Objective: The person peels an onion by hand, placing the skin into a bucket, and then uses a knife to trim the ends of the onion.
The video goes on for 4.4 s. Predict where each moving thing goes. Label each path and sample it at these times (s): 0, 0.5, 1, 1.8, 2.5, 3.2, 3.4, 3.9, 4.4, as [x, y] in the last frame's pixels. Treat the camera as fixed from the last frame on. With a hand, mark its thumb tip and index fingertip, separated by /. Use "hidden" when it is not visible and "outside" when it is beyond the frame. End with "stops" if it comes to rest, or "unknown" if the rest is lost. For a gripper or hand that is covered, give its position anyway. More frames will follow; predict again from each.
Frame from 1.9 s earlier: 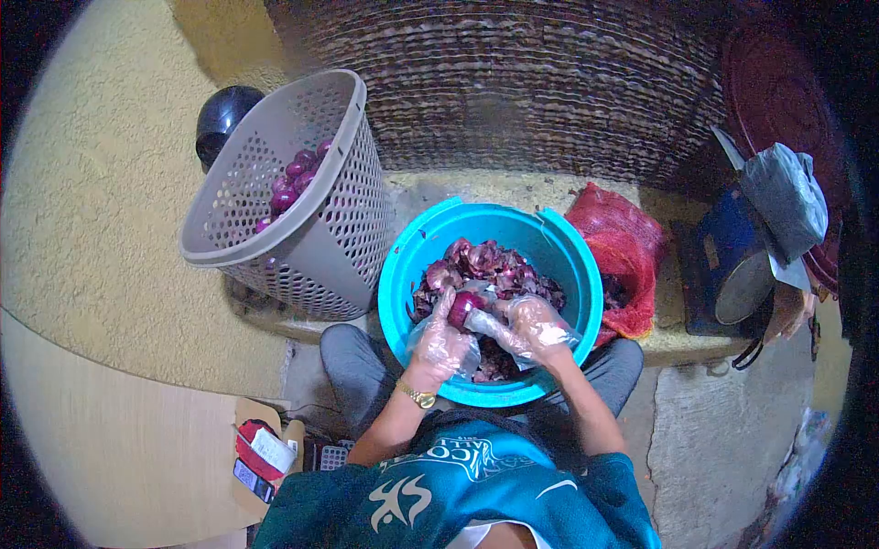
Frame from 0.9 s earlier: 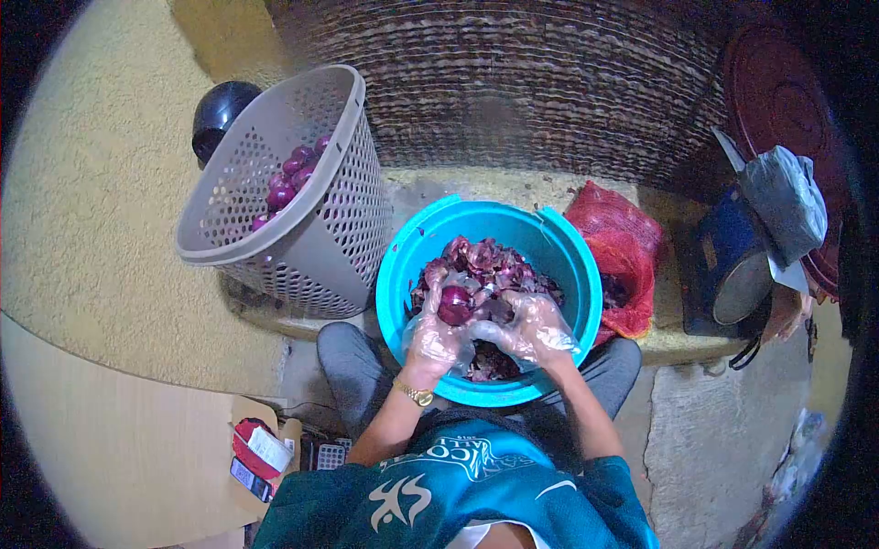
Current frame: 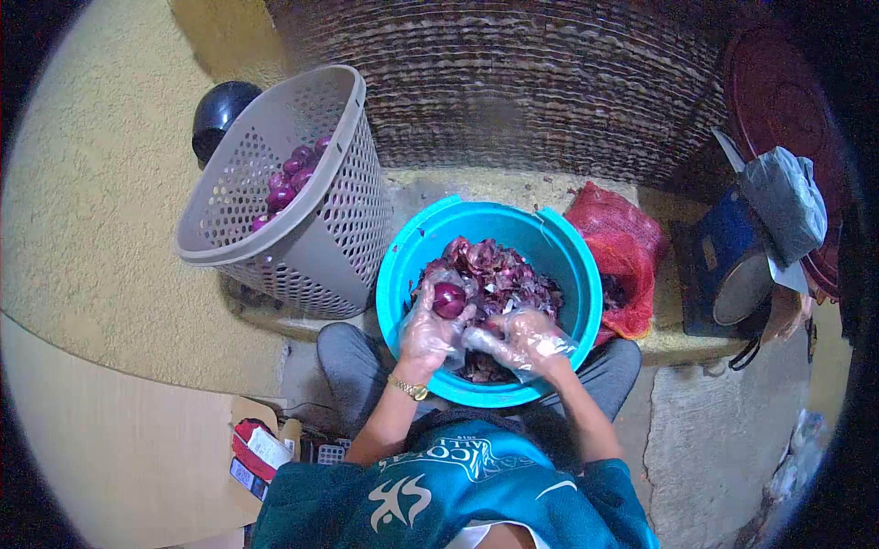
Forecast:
red onion: [448, 299] [445, 299] [461, 302] [465, 303] [466, 305] [458, 302] [462, 303] [464, 303] [471, 302]
small knife with pink-red handle: [494, 327] [510, 308] [489, 307] [498, 307] stops
left hand: [426, 285]/[446, 274] [423, 285]/[449, 274] [435, 288]/[462, 276] [453, 301]/[467, 278] [456, 301]/[469, 278] [443, 294]/[460, 275] [449, 297]/[467, 277] [452, 295]/[468, 277] [457, 296]/[471, 279]
right hand: [476, 340]/[489, 330] [489, 327]/[526, 316] [458, 330]/[490, 304] [470, 329]/[507, 309] [479, 322]/[503, 314] [470, 334]/[500, 310] [467, 328]/[498, 304] [473, 321]/[498, 318] [480, 323]/[491, 322]

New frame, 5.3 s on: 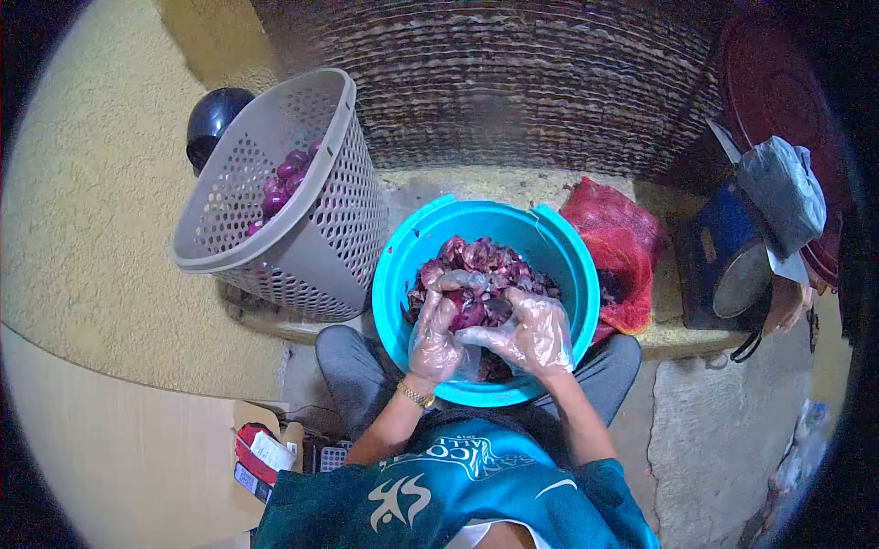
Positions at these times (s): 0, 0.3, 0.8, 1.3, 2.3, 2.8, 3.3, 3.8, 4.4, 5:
red onion: [466, 310] [468, 310] [467, 308] [451, 296] [457, 310] [457, 303] [442, 296] [456, 299] [444, 290] [449, 296]
left hand: [450, 300]/[463, 284] [455, 301]/[467, 283] [457, 305]/[464, 288] [436, 295]/[442, 276] [442, 286]/[463, 293] [449, 286]/[452, 281] [419, 277]/[440, 275] [442, 290]/[456, 277] [428, 284]/[440, 271] [435, 291]/[446, 272]
right hand: [467, 337]/[507, 312] [467, 337]/[507, 304] [461, 335]/[498, 302] [462, 329]/[501, 303] [480, 319]/[485, 300] [472, 330]/[480, 324] [494, 323]/[515, 309] [475, 326]/[492, 293] [479, 330]/[484, 314] [500, 310]/[503, 284]

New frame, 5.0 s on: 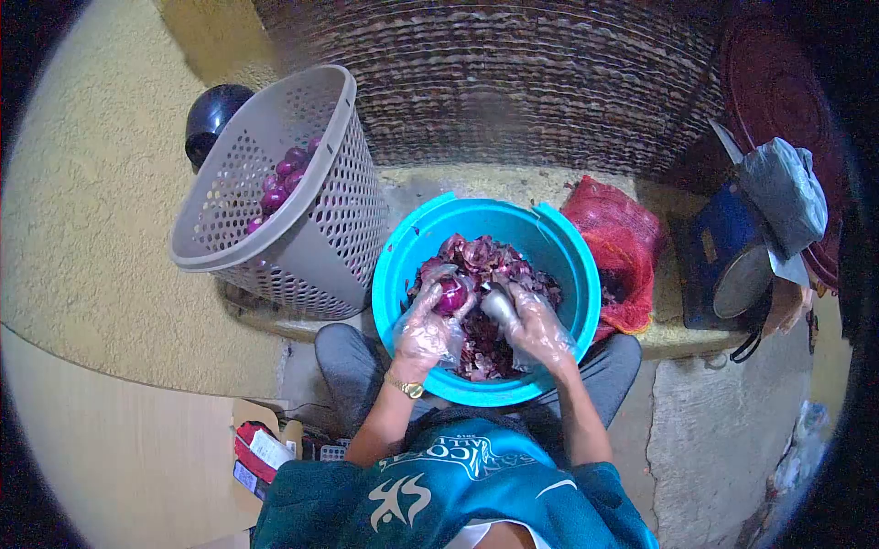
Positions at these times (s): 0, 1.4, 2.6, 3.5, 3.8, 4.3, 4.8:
red onion: [449, 295] [459, 297] [460, 292] [468, 303] stops
left hand: [435, 290]/[446, 271] [472, 314]/[464, 271] [452, 304]/[457, 268] [442, 288]/[474, 274] [450, 296]/[487, 287] [457, 290]/[485, 292] [454, 282]/[479, 283]
right hand: [500, 309]/[504, 283] [468, 327]/[497, 307] [462, 325]/[490, 306] [480, 337]/[508, 296] [477, 342]/[503, 296] [469, 345]/[479, 300] [477, 334]/[504, 293]

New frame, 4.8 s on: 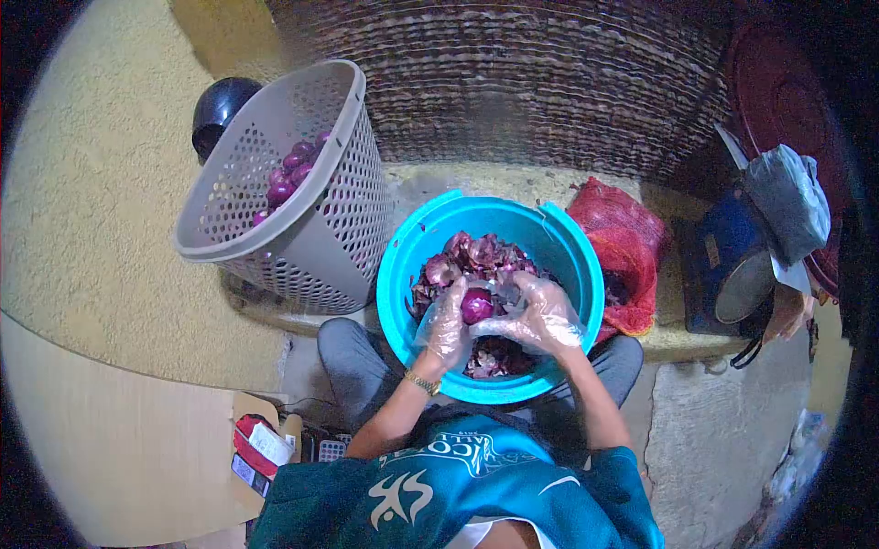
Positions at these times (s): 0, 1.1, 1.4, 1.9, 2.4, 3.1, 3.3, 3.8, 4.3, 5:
red onion: [475, 305] [463, 296] [461, 296] [438, 290] [455, 304] [466, 312] [466, 309] [452, 297] [462, 304] [446, 283]
small knife with pink-red handle: [508, 295] hidden hidden [513, 306] [505, 305] [494, 304] [496, 305] [497, 322] [490, 298] [494, 320]
left hand: [459, 279]/[484, 280] [450, 274]/[466, 274] [442, 275]/[463, 278] [413, 270]/[440, 270] [433, 278]/[454, 277] [449, 276]/[476, 283] [453, 280]/[481, 291] [437, 264]/[458, 265] [442, 268]/[469, 276] [426, 267]/[445, 263]
right hand: [481, 331]/[508, 291] [466, 321]/[483, 300] [464, 333]/[470, 320] [490, 324]/[520, 316] [510, 301]/[514, 285] [477, 333]/[503, 299] [481, 323]/[498, 302] [475, 340]/[494, 329] [470, 332]/[498, 293] [476, 340]/[492, 320]

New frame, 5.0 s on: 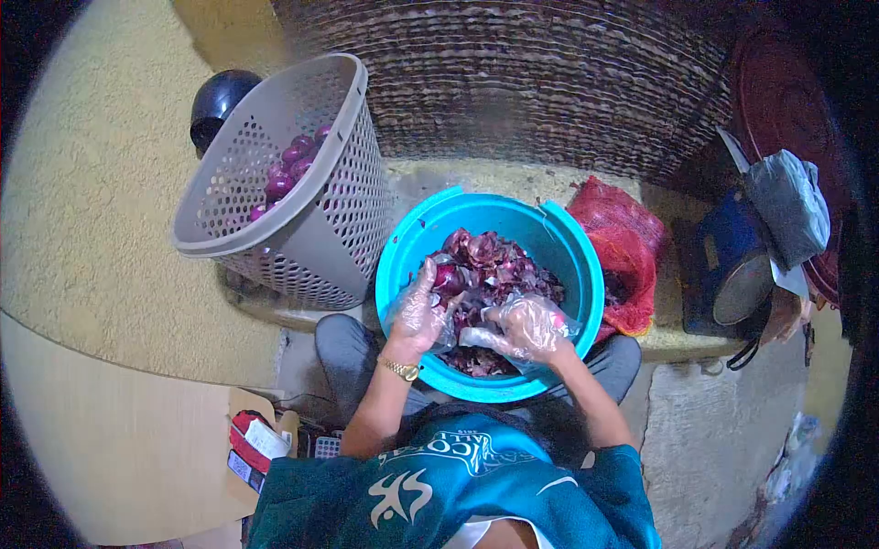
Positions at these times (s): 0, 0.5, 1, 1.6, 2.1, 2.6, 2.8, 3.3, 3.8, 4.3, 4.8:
red onion: [446, 280] [458, 288] [465, 300] [466, 300] [466, 299] [464, 288] [455, 283] [461, 286] [474, 289] [483, 291] [507, 277]
small knife with pink-red handle: [494, 318] [507, 299] [495, 295] [497, 298] [499, 299] [494, 311] [493, 317] [510, 295] hidden hidden hidden
left hand: [426, 264]/[445, 260] [438, 274]/[457, 265] [453, 281]/[475, 280] [457, 281]/[474, 277] [461, 285]/[474, 277] [450, 271]/[460, 268] [438, 263]/[458, 261] [457, 289]/[459, 270] [477, 315]/[481, 265] [483, 311]/[476, 279] [475, 315]/[472, 312]
right hand: [476, 338]/[492, 318] [485, 325]/[507, 288] [478, 328]/[515, 299] [479, 324]/[510, 297] [488, 310]/[507, 305] [481, 322]/[500, 313] [482, 337]/[492, 317] [495, 304]/[504, 302] [475, 294]/[484, 275] [479, 286]/[482, 273] [491, 273]/[500, 259]

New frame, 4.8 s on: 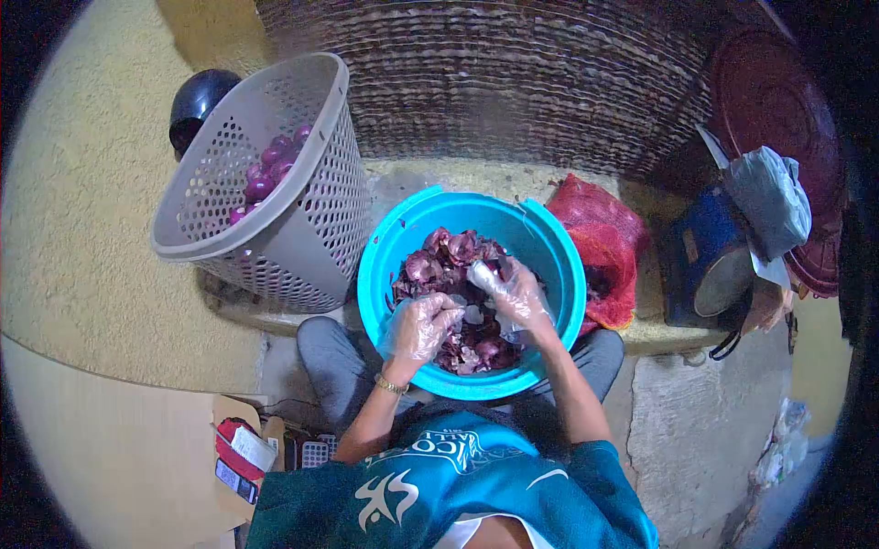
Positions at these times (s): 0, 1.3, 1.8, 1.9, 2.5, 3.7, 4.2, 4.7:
red onion: [490, 274] [477, 281] [460, 287] [454, 286] [427, 281] hidden hidden hidden
small knife with pink-red handle: hidden hidden [518, 328] [504, 324] [511, 330] [758, 450] [774, 460] [783, 487]
left hand: [460, 313]/[456, 310] [475, 299]/[465, 267] [457, 306]/[457, 261] [449, 307]/[451, 261] [438, 312]/[421, 252] unknown
right hand: [475, 271]/[483, 257] [496, 268]/[485, 288] [530, 251]/[496, 263] [526, 263]/[505, 264] [515, 286]/[503, 287] unknown

